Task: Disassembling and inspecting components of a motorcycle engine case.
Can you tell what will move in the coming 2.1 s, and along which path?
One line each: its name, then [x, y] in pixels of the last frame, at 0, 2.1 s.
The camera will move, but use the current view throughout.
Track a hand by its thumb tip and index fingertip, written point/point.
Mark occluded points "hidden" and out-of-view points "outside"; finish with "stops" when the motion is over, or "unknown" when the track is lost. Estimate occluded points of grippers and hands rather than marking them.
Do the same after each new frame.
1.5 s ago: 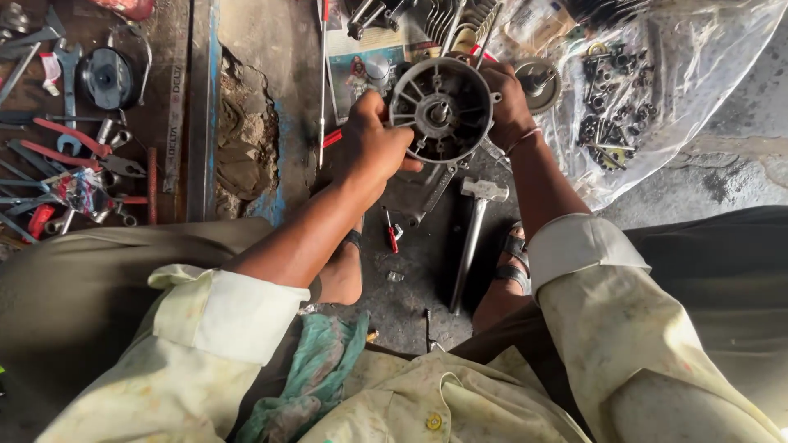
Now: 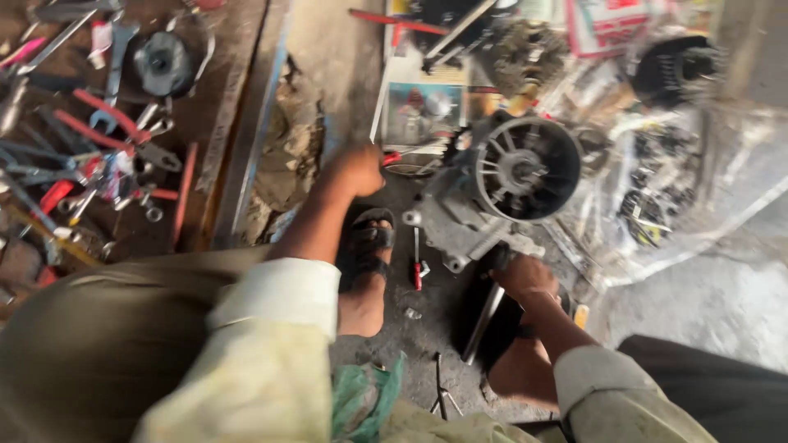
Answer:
left hand: [378, 178]/[374, 164] [521, 186]/[514, 148]
right hand: [488, 273]/[510, 272] [457, 226]/[410, 120]

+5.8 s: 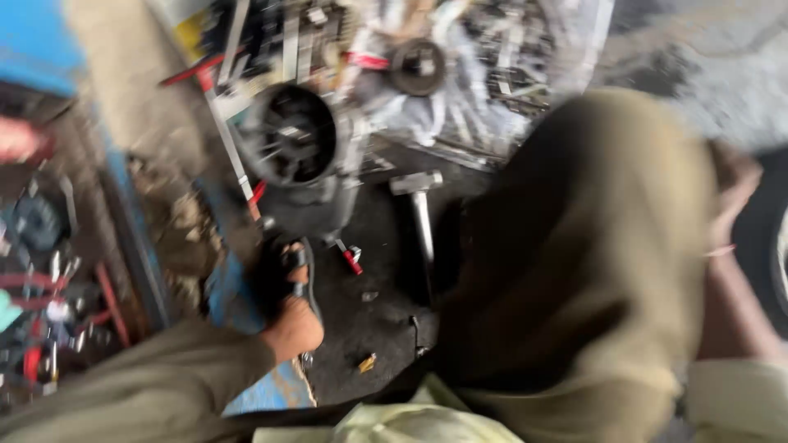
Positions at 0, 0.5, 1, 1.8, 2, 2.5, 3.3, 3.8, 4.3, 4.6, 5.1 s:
steel hammer: [421, 221] [421, 221] [421, 221] [421, 221] [421, 221] [421, 221] [421, 221] [421, 221] [421, 221] [449, 270] [477, 244]
teal cleaning rag: hidden [63, 231] [137, 224] [335, 302] [310, 274] [335, 284] outside outside stops
short steel punch: hidden hidden hidden hidden hidden [359, 206] [297, 358] outside [205, 260] [234, 172] [302, 168]

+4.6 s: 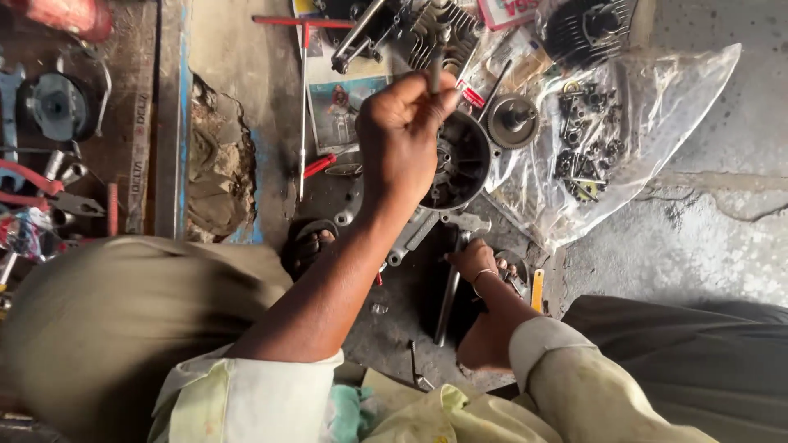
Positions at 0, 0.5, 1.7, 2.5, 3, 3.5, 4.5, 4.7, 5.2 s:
steel hammer: [454, 271] [500, 254] [596, 102] [649, 181] [686, 168] [611, 189] [572, 218] [571, 222] [570, 227]
short steel punch: [436, 84] [459, 112] [461, 99] [501, 107] [488, 114] [486, 101] [464, 133] [462, 131] [458, 130]
left hand: [452, 88]/[453, 84] [467, 115]/[474, 116] [467, 101]/[470, 101] [509, 117]/[499, 125] [502, 123]/[490, 124] [489, 111]/[486, 117] [464, 145]/[462, 150] [464, 147]/[461, 151] [470, 144]/[462, 144]
right hand: [445, 259]/[468, 262] [496, 226]/[499, 229] [579, 124]/[577, 89] [622, 180]/[617, 126] [644, 181]/[642, 130] [583, 200]/[583, 138] [552, 226]/[566, 153] [561, 226]/[573, 158] [547, 229]/[570, 153]

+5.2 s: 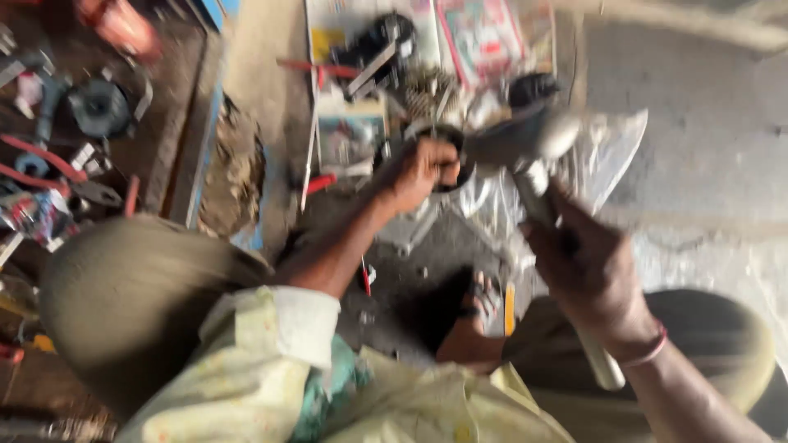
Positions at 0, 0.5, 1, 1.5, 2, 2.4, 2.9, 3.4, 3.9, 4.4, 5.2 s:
steel hammer: [550, 224] [580, 221] [552, 221] [565, 221] [536, 195] [506, 173] [525, 248] [471, 256] [438, 266] stops
short steel punch: [448, 162] [468, 158] [458, 167] [441, 127] [440, 138] [433, 144] [367, 224] [327, 272] [355, 306] stops
left hand: [458, 174]/[452, 174] [472, 172]/[467, 173] [468, 178]/[463, 177] [449, 137]/[440, 146] [448, 150]/[434, 154] [446, 148]/[437, 153] [411, 98]/[406, 90] [336, 247]/[335, 242] [350, 261]/[346, 267] [398, 207]/[381, 218] [390, 226]/[383, 231]
right hand: [532, 230]/[547, 173] [564, 227]/[578, 179] [563, 224]/[588, 173] [552, 224]/[559, 180] [524, 202]/[533, 144] [513, 172]/[521, 120] [510, 247]/[513, 245] [460, 264]/[464, 249] [502, 180]/[487, 193] [475, 182]/[462, 190] [477, 183]/[471, 207]

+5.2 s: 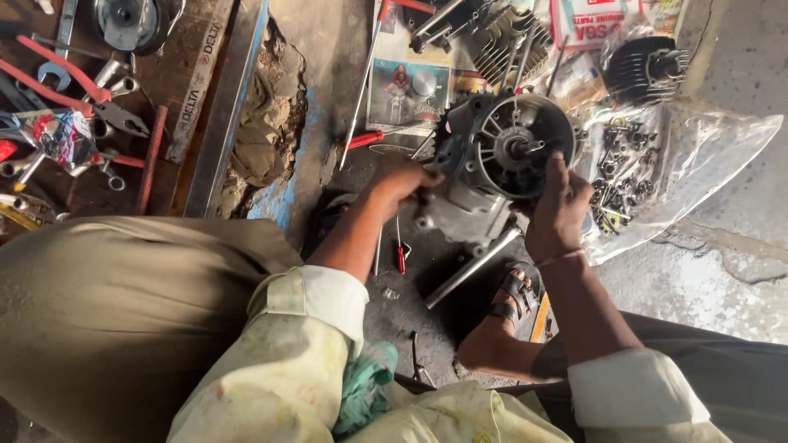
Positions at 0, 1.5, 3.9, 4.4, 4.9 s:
grey metal engine case: [501, 162] [488, 134] stops
T-handle socket wrench with red grip: [366, 71] [369, 36] [613, 1] outside outside
left hand: [439, 177]/[430, 180] [349, 106]/[339, 104] [531, 86]/[536, 68] [525, 83]/[529, 73] [528, 75]/[528, 38]
right hand: [560, 151]/[541, 177] [641, 171]/[637, 155] unknown

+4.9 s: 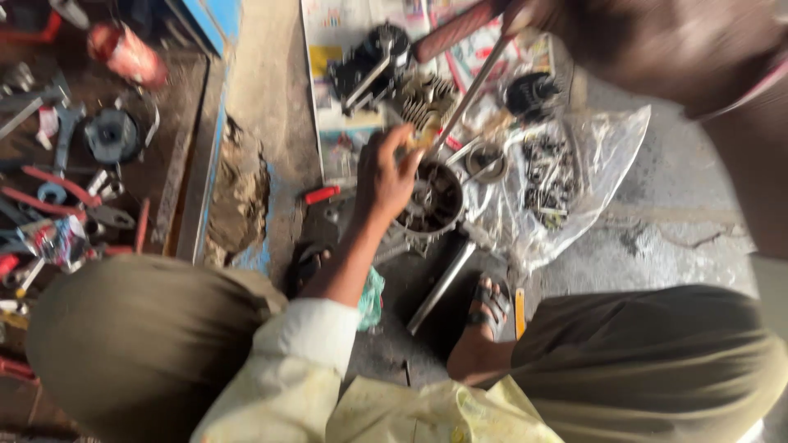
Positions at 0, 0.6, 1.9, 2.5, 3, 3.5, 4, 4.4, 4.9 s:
T-handle socket wrench with red grip: [474, 86] [481, 94] [483, 84] [485, 92] [482, 100] [484, 70] [561, 123] [545, 125] [535, 130]
left hand: [426, 159]/[417, 136] [420, 164]/[415, 165] [416, 167]/[406, 166] [407, 173]/[405, 171] [410, 173]/[406, 174] [437, 158]/[435, 145] [457, 182]/[458, 174] [461, 185]/[462, 177] [460, 189]/[458, 178]

